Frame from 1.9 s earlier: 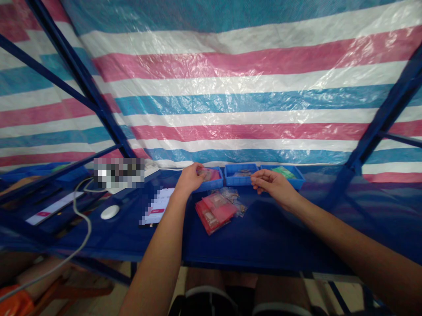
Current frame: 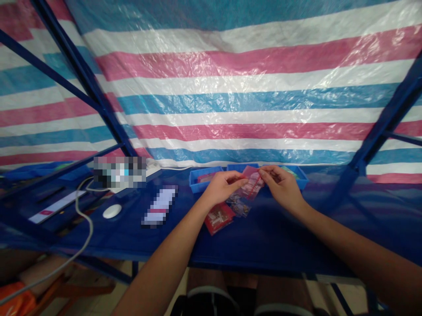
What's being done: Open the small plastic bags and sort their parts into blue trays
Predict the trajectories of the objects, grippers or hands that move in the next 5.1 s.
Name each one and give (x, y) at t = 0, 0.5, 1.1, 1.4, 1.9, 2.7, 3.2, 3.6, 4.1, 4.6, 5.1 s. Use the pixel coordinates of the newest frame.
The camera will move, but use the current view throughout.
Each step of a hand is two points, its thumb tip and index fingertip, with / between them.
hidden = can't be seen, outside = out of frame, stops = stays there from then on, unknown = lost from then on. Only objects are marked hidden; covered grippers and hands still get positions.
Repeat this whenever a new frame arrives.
red plastic parts bag: (251, 182) (248, 186) (253, 179) (250, 182) (250, 178) (253, 179) (211, 169) (212, 174) (207, 177) stops
small clear parts bag: hidden hidden hidden hidden hidden hidden hidden hidden (232, 197) (244, 188) (248, 180)
left hand: (248, 182)/(248, 184) (248, 182)/(246, 186) (248, 185)/(247, 174) (260, 196)/(255, 183) (250, 180)/(251, 178) (250, 180)/(243, 159) (209, 169)/(209, 166) (210, 176)/(209, 179) (218, 166)/(219, 166) (244, 181)/(245, 180) (249, 183)/(248, 174)
right hand: (260, 172)/(259, 173) (256, 179)/(255, 176) (259, 173)/(261, 172) (257, 173)/(259, 172) (255, 178)/(256, 174) (256, 177)/(258, 172) (256, 176)/(256, 173) (253, 179)/(253, 176) (243, 211)/(232, 204) (249, 188)/(246, 187) (253, 182)/(255, 177)

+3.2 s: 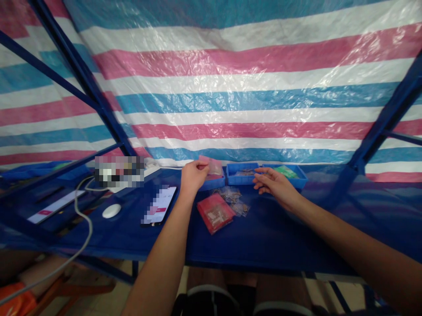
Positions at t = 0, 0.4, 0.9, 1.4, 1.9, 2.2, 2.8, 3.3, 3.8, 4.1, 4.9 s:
red plastic parts bag: (210, 168) (212, 173) (207, 177) stops
small clear parts bag: hidden hidden (232, 196) (244, 187) (248, 179) (248, 178) (248, 180) (253, 180) (251, 180) (252, 185) (249, 178)
left hand: (209, 168)/(209, 165) (210, 175)/(208, 178) (218, 165)/(219, 165) (244, 180)/(245, 179) (249, 182)/(248, 173) (249, 182)/(247, 173) (246, 187)/(247, 183) (250, 187)/(255, 180) (249, 183)/(250, 179) (246, 186)/(255, 177) (251, 183)/(251, 183)
right hand: (255, 175)/(256, 172) (253, 178)/(253, 175) (243, 210)/(232, 203) (249, 187)/(245, 186) (253, 181)/(254, 176) (251, 184)/(253, 177) (248, 189)/(250, 182) (254, 180)/(255, 171) (252, 180)/(251, 179) (255, 179)/(254, 176) (255, 177)/(255, 180)

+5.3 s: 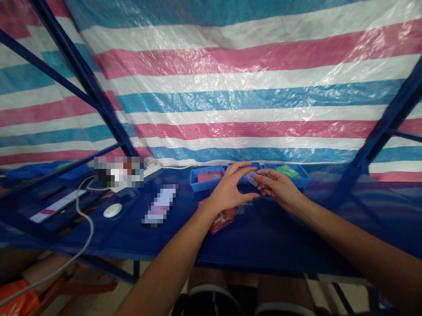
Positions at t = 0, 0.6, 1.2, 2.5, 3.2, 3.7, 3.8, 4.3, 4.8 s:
small clear parts bag: hidden (241, 201) (237, 201) (249, 180) (249, 179) (249, 178) (249, 180) (250, 181) (253, 181)
left hand: (258, 194)/(258, 174) (243, 180)/(244, 177) (235, 174)/(238, 176) (249, 190)/(250, 177) (249, 184)/(250, 173) (248, 185)/(249, 173) (249, 185)/(250, 173) (249, 186)/(249, 174) (253, 189)/(258, 180)
right hand: (256, 177)/(256, 175) (255, 173)/(253, 171) (245, 208)/(238, 206) (252, 187)/(253, 180) (252, 183)/(252, 179) (252, 183)/(251, 177) (252, 183)/(252, 178) (252, 184)/(253, 176) (256, 178)/(257, 172)

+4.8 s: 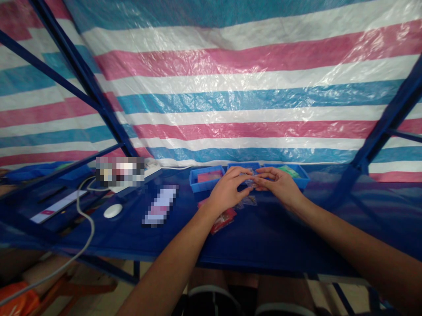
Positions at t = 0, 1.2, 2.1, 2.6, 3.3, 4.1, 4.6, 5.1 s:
small clear parts bag: (253, 182) (252, 178) (247, 172) (248, 171) hidden hidden hidden hidden
small clear parts bag: (250, 201) (250, 201) (250, 201) (251, 200) (253, 184) stops
left hand: (253, 189)/(258, 180) (255, 188)/(255, 174) (231, 164)/(231, 162) (236, 167)/(237, 166) (251, 182)/(249, 176) (251, 187)/(248, 178) (250, 188)/(251, 178) (253, 188)/(256, 186)
right hand: (256, 179)/(257, 173) (257, 177)/(258, 171) (251, 178)/(249, 173) (252, 202)/(246, 203) (255, 181)/(256, 179) (250, 190)/(251, 181) (254, 186)/(253, 179) (254, 181)/(253, 176)

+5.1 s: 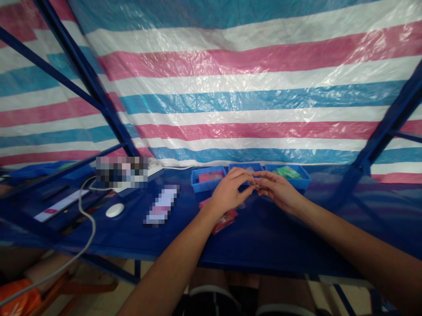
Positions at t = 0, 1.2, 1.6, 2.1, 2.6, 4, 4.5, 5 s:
small clear parts bag: (255, 182) (252, 179) (247, 172) (249, 172) (249, 172) hidden hidden hidden
small clear parts bag: (240, 205) (240, 205) (240, 205) (240, 205) (238, 198) (251, 177) stops
left hand: (254, 188)/(258, 186) (250, 179)/(250, 183) (239, 171)/(235, 166) (237, 170)/(234, 163) (239, 171)/(237, 165) (250, 182)/(250, 179) (252, 185)/(253, 186) (251, 180)/(252, 183)
right hand: (256, 181)/(254, 177) (254, 180)/(254, 184) (252, 171)/(248, 170) (242, 212)/(233, 196) (248, 201)/(241, 200) (255, 181)/(257, 178) (253, 183)/(254, 180) (256, 180)/(255, 174)

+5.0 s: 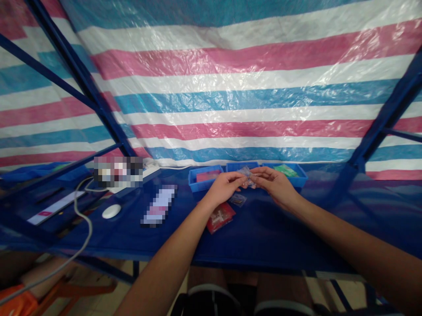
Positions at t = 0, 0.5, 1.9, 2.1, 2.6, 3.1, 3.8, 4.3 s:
small clear parts bag: (238, 200) (238, 200) (242, 197) (245, 175) (251, 180) (247, 180) (250, 178) (253, 180)
left hand: (248, 180)/(249, 182) (248, 181)/(247, 176) (242, 176)/(244, 174) (241, 172)/(245, 168) (250, 183)/(251, 177) (246, 189)/(246, 179) (250, 184)/(248, 174) (251, 186)/(256, 181)
right hand: (253, 179)/(252, 173) (251, 180)/(251, 174) (245, 200)/(240, 198) (250, 184)/(249, 175) (248, 187)/(248, 171) (249, 187)/(249, 177) (251, 184)/(250, 176) (254, 180)/(253, 175)

